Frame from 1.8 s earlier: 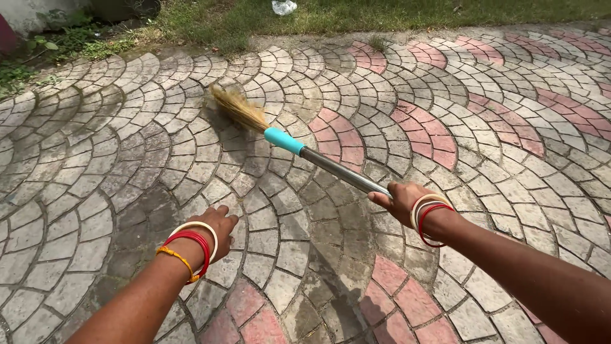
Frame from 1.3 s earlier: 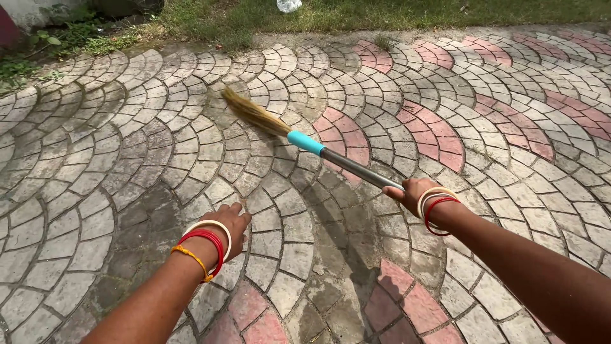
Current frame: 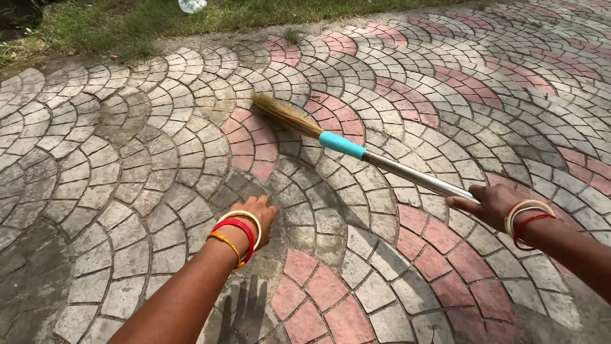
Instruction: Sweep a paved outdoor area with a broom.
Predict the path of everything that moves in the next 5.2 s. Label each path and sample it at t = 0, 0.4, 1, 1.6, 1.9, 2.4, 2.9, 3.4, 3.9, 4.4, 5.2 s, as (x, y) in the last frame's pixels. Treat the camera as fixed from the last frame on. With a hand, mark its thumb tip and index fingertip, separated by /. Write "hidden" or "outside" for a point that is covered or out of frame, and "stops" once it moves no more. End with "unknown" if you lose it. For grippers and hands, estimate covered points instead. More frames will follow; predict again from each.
grass broom with steel and turquoise handle: (373, 160) (422, 182) (438, 192) (420, 177) (449, 241) (445, 275) (482, 294) (523, 304) (498, 250) (529, 245) outside
left hand: (262, 229)/(271, 212) (282, 227)/(288, 208) (289, 223)/(296, 204) (307, 216)/(313, 200) (315, 218)/(321, 199) (375, 208)/(372, 178) (383, 216)/(382, 184) (399, 222)/(399, 189) (428, 230)/(430, 200) (444, 234)/(448, 207) (458, 237)/(461, 210)
right hand: (451, 207)/(476, 212) (512, 228)/(542, 240) (553, 248)/(563, 237) (524, 223)/(551, 232) (572, 275)/(592, 276) (579, 313)/outside outside outside outside outside outside

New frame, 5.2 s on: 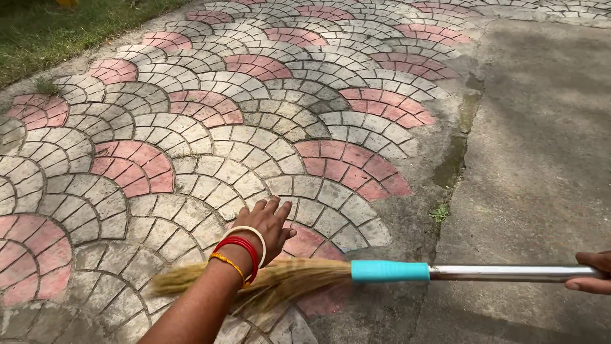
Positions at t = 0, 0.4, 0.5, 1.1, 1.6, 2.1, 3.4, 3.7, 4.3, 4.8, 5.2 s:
grass broom with steel and turquoise handle: (444, 272) (379, 188) (388, 236) (339, 237) (318, 179) (292, 154) (157, 167) (89, 296) outside (97, 222) outside
left hand: (294, 231)/(288, 202) (310, 225)/(305, 195) (312, 224)/(307, 195) (314, 226)/(310, 197) (299, 231)/(293, 200) (240, 250)/(237, 221) (119, 303)/(113, 282) (114, 314)/(107, 302) (97, 275)/(86, 296) (156, 248)/(169, 260) (90, 338)/outside
right hand: (564, 281)/(574, 261) (483, 226)/(509, 232) (502, 252)/(523, 251) (438, 242)/(460, 240) (401, 212)/(423, 212) (357, 193)/(381, 196) (232, 190)/(275, 188) (184, 274)/(218, 246) (113, 323)/(161, 292) (150, 290)/(159, 300) outside

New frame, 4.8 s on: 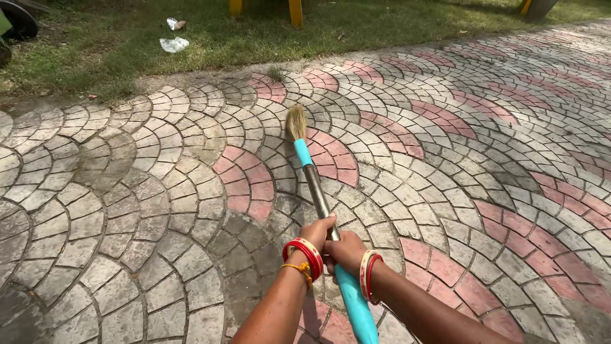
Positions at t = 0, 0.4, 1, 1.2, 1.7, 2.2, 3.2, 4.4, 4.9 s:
grass broom with steel and turquoise handle: (311, 174) (199, 236) (220, 194) (216, 218) (229, 183) (287, 190) (252, 173) (233, 191) (166, 230)
left hand: (332, 214)/(332, 229) (267, 249)/(250, 260) (276, 236)/(245, 229) (273, 247)/(236, 244) (270, 239)/(239, 230) (304, 243)/(276, 225) (276, 227)/(253, 211) (267, 227)/(241, 219) (224, 244)/(196, 245)
right hand: (323, 242)/(323, 252) (284, 285)/(275, 284) (274, 271)/(268, 268) (272, 280)/(272, 286) (266, 278)/(264, 272) (285, 274)/(281, 275) (267, 280)/(266, 279) (263, 273)/(265, 278) (249, 294)/(252, 290)

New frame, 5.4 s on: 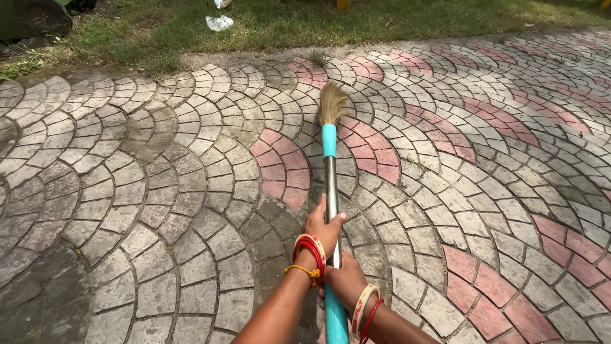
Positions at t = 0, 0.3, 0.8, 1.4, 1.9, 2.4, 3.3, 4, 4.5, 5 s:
grass broom with steel and turquoise handle: (330, 166) (225, 211) (306, 173) (360, 178) (352, 211) (328, 251) (366, 222) (341, 214) (319, 208) (385, 181)
left hand: (340, 216)/(317, 195) (278, 226)/(246, 230) (338, 224)/(302, 208) (387, 226)/(349, 216) (409, 250)/(388, 254) (409, 263)/(395, 276) (438, 252)/(410, 263) (395, 246)/(378, 255) (384, 238)/(372, 245) (409, 233)/(383, 221)
right hand: (318, 270)/(319, 263) (299, 285)/(301, 279) (327, 289)/(327, 279) (384, 290)/(382, 279) (437, 322)/(432, 308) (464, 333)/(456, 313) (475, 323)/(470, 304) (431, 315)/(427, 298) (419, 307)/(413, 285) (405, 293)/(408, 280)

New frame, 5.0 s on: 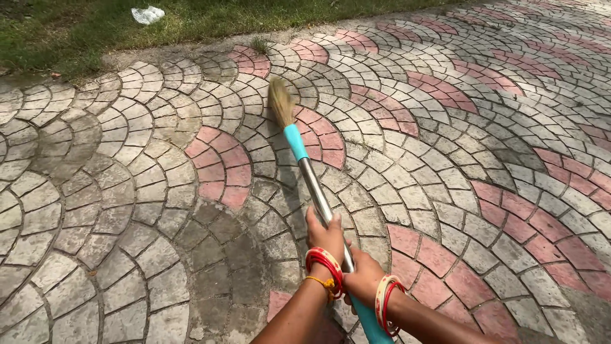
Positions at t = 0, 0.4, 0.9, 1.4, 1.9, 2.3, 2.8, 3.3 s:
grass broom with steel and turquoise handle: (306, 168) (262, 193) (193, 225) (269, 166) (244, 189) (174, 209) (190, 184) (200, 205)
left hand: (336, 216)/(312, 207) (312, 228)/(276, 223) (263, 242)/(231, 251) (303, 214)/(270, 205) (291, 224)/(256, 220) (243, 232)/(206, 237) (227, 224)/(198, 210) (244, 250)/(205, 243)
right hand: (331, 277)/(336, 262) (322, 285)/(324, 279) (297, 296)/(287, 266) (305, 273)/(309, 253) (296, 280)/(303, 269) (265, 293)/(263, 262) (216, 293)/(223, 269) (239, 318)/(245, 310)

